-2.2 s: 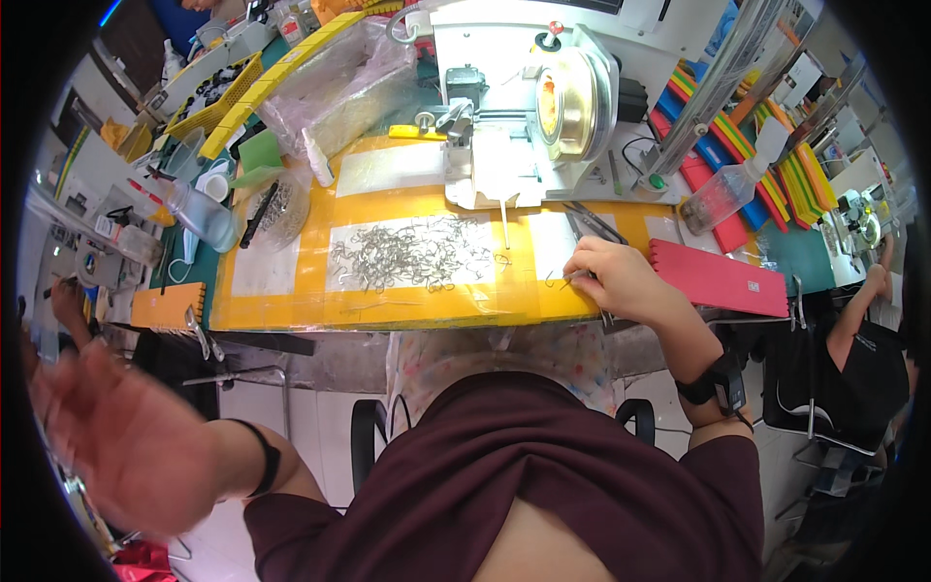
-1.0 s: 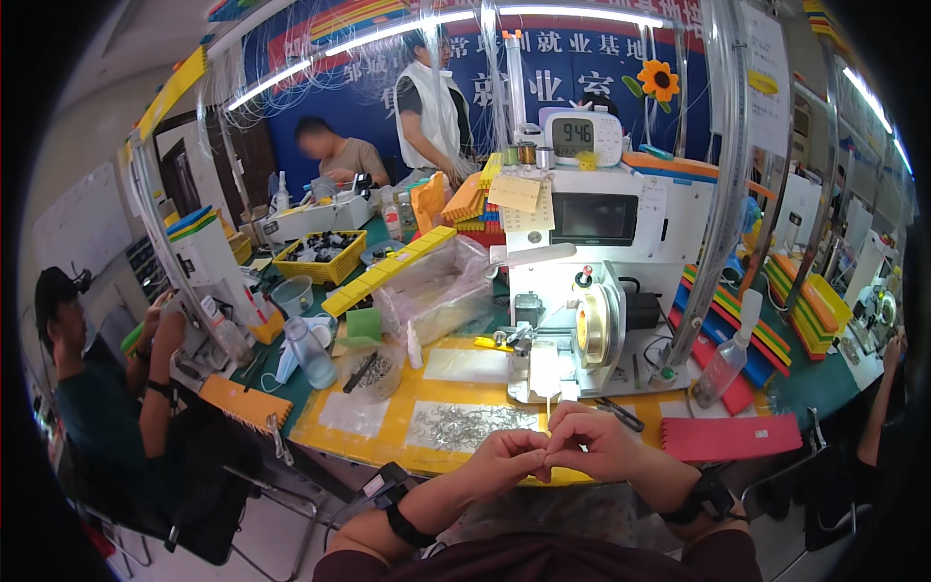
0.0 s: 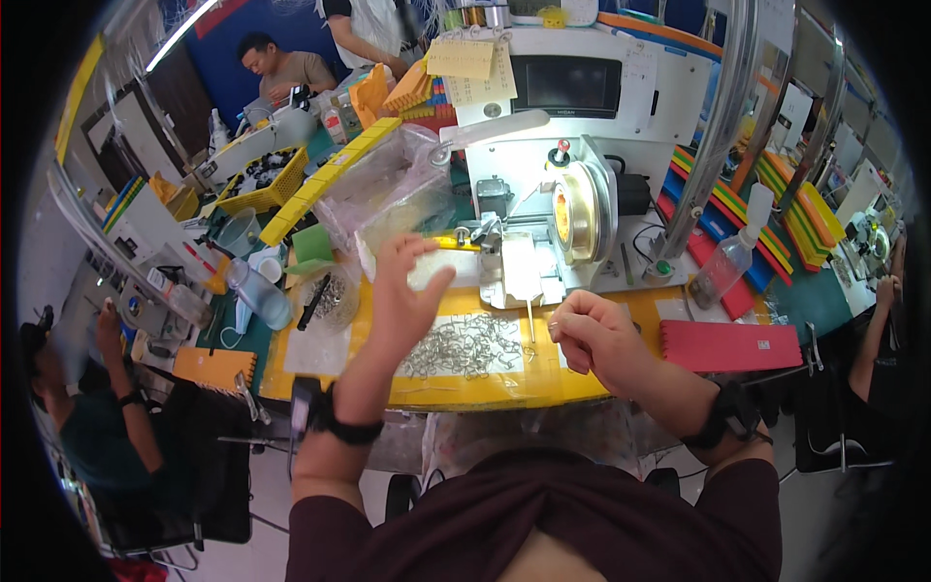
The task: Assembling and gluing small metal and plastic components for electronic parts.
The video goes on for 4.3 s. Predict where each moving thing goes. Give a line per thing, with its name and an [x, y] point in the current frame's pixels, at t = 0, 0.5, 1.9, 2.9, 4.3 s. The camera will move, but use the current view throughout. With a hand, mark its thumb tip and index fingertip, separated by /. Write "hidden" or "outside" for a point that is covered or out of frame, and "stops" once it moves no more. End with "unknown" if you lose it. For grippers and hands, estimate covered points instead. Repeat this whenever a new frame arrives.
small metal fishing hook: [551, 329] [550, 351] hidden hidden hidden
left hand: [458, 277]/[441, 245] [499, 217]/[488, 216] [449, 277]/[434, 230] [482, 286]/[442, 221] [450, 298]/[426, 254]
right hand: [559, 320]/[563, 329] [559, 346]/[562, 350] [509, 212]/[509, 218] [508, 225]/[507, 233] [577, 303]/[569, 257]

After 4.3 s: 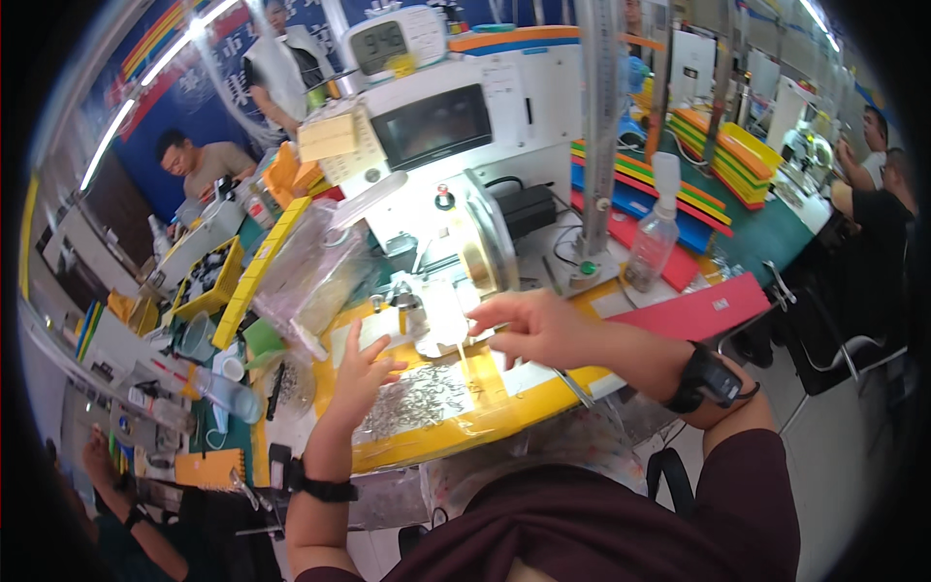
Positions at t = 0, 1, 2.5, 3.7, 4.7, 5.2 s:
left hand: [389, 359]/[360, 323] [429, 409]/[430, 383] [580, 240]/[571, 211] [417, 336]/[412, 327] [369, 295]/[359, 303] [380, 308]/[384, 314]
right hand: [496, 337]/[480, 293] [604, 168]/[606, 169] [623, 145]/[619, 154] [559, 239]/[559, 243] [507, 233]/[510, 240] [595, 198]/[595, 203]

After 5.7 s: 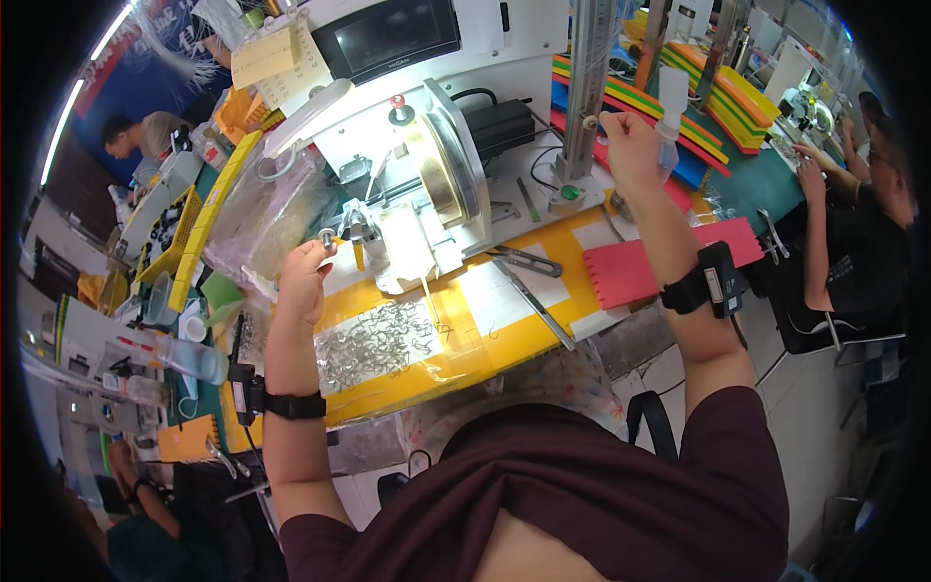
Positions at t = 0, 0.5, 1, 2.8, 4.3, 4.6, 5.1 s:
thin wooden stick: [431, 300] [431, 300] [431, 300] [431, 300] [439, 225] [435, 227] [432, 300]
left hand: [328, 245]/[331, 248] [326, 246]/[333, 243] [314, 193]/[334, 185] [364, 177]/[364, 182] [386, 245]/[382, 242] [385, 248]/[382, 245] [382, 241]/[375, 240]
right hand: [602, 111]/[603, 125] [589, 155]/[598, 149] [636, 172]/[667, 151] [380, 178]/[388, 176] [431, 231]/[436, 215] [412, 233]/[418, 222] [436, 307]/[431, 293]

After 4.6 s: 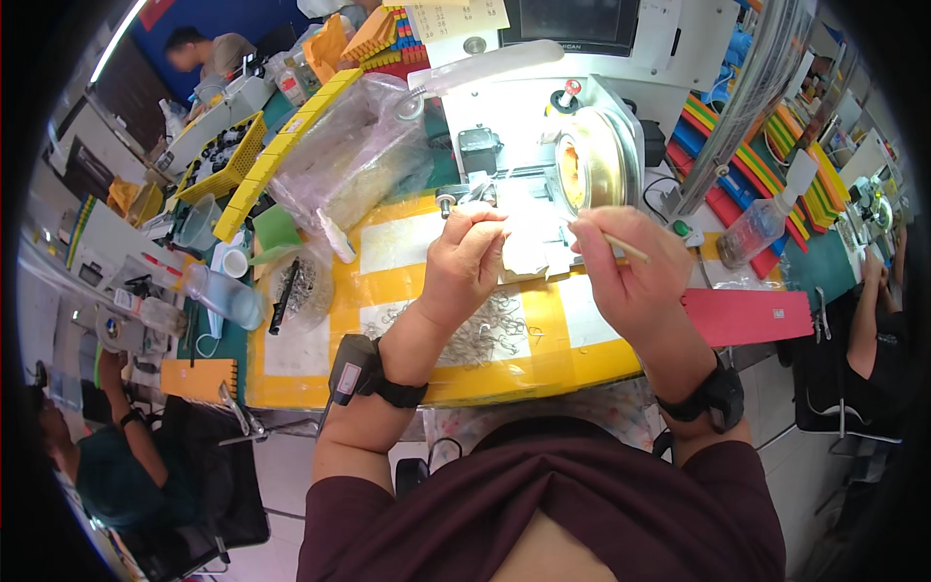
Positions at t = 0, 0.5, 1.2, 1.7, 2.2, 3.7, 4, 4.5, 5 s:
thin wooden stick: [608, 237] [537, 299] [526, 313] [532, 298] stops
left hand: [501, 233]/[502, 230] [499, 224]/[495, 222] [462, 200]/[463, 203] [436, 209]/[433, 226] [415, 220]/[401, 237] [451, 267]/[429, 284] [445, 275]/[416, 290] [533, 398]/[589, 343] [556, 429]/[606, 382]
right hand: [571, 233]/[584, 225] [533, 307]/[535, 292] [521, 349]/[525, 304] [531, 328]/[530, 312] [542, 328]/[543, 309] [549, 338]/[547, 326] [550, 347]/[544, 330] [539, 384]/[527, 360] [543, 437]/[519, 419]

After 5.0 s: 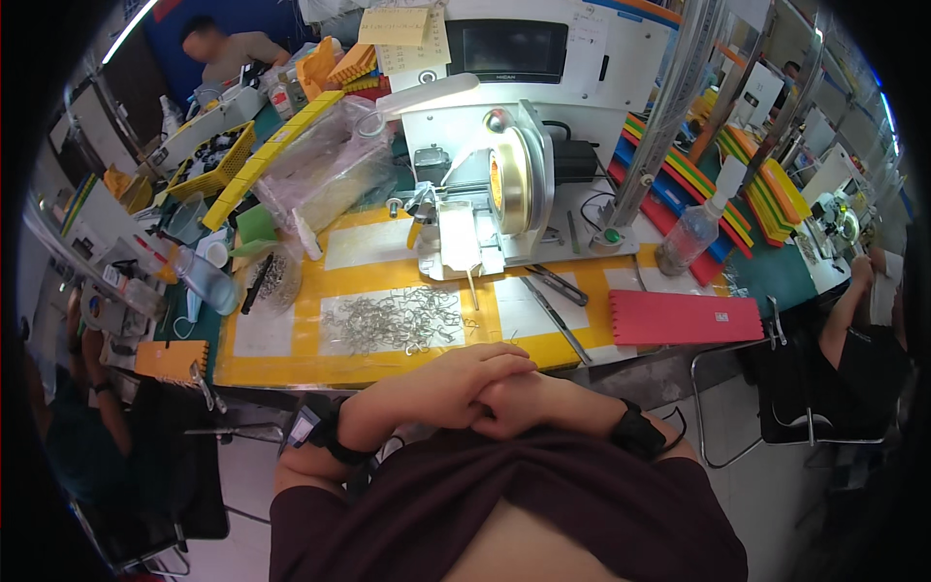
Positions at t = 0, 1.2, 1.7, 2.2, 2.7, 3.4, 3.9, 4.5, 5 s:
long metal tweezers: [556, 320] [556, 320] [556, 320] [556, 320] [556, 320] [556, 320] [561, 330] [553, 280] [518, 265]
left hand: [487, 410]/[533, 367] [491, 374]/[509, 356] [489, 366]/[493, 335] [492, 368]/[496, 334] [489, 368]/[492, 334] [487, 368]/[494, 348] [389, 251]/[379, 228] [380, 188]/[379, 192] [412, 157]/[414, 165]
right hand: [478, 422]/[457, 404] [477, 398]/[461, 389] [491, 375]/[475, 367] [495, 373]/[481, 367] [489, 374]/[476, 367] [551, 338]/[549, 332] [587, 347]/[586, 326] [562, 271]/[571, 253] [474, 248]/[488, 236]

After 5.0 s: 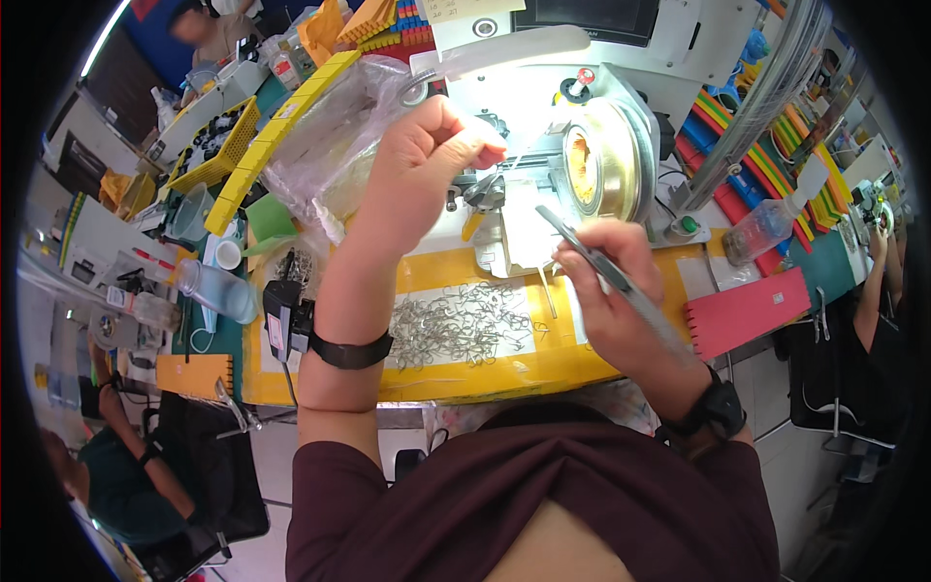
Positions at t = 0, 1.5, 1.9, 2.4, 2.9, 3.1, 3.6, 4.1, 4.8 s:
long metal tweezers: [608, 272] [564, 232] [568, 277] [593, 296] [617, 314] stops
black thread snips: [639, 284] [639, 284] [639, 284] [639, 284] [639, 284] [639, 284] [627, 275] [639, 290] [622, 291]
small metal fishing hook: hidden hidden hidden [566, 260] [543, 271] [552, 267] [557, 277] stops
left hand: [473, 134]/[477, 145] [400, 156]/[381, 142] [468, 164]/[438, 175] [537, 253]/[536, 237] [533, 276]/[533, 216] [542, 276]/[536, 253] [552, 284]/[545, 276] [548, 289]/[547, 278] [554, 276]/[552, 271]
right hand: [560, 254]/[576, 238] [518, 183]/[520, 190] [517, 162]/[522, 174] [565, 235]/[576, 261] [556, 255]/[549, 273] [562, 256]/[549, 269] [634, 285]/[640, 269] [627, 305]/[634, 297] [639, 302]/[636, 282]

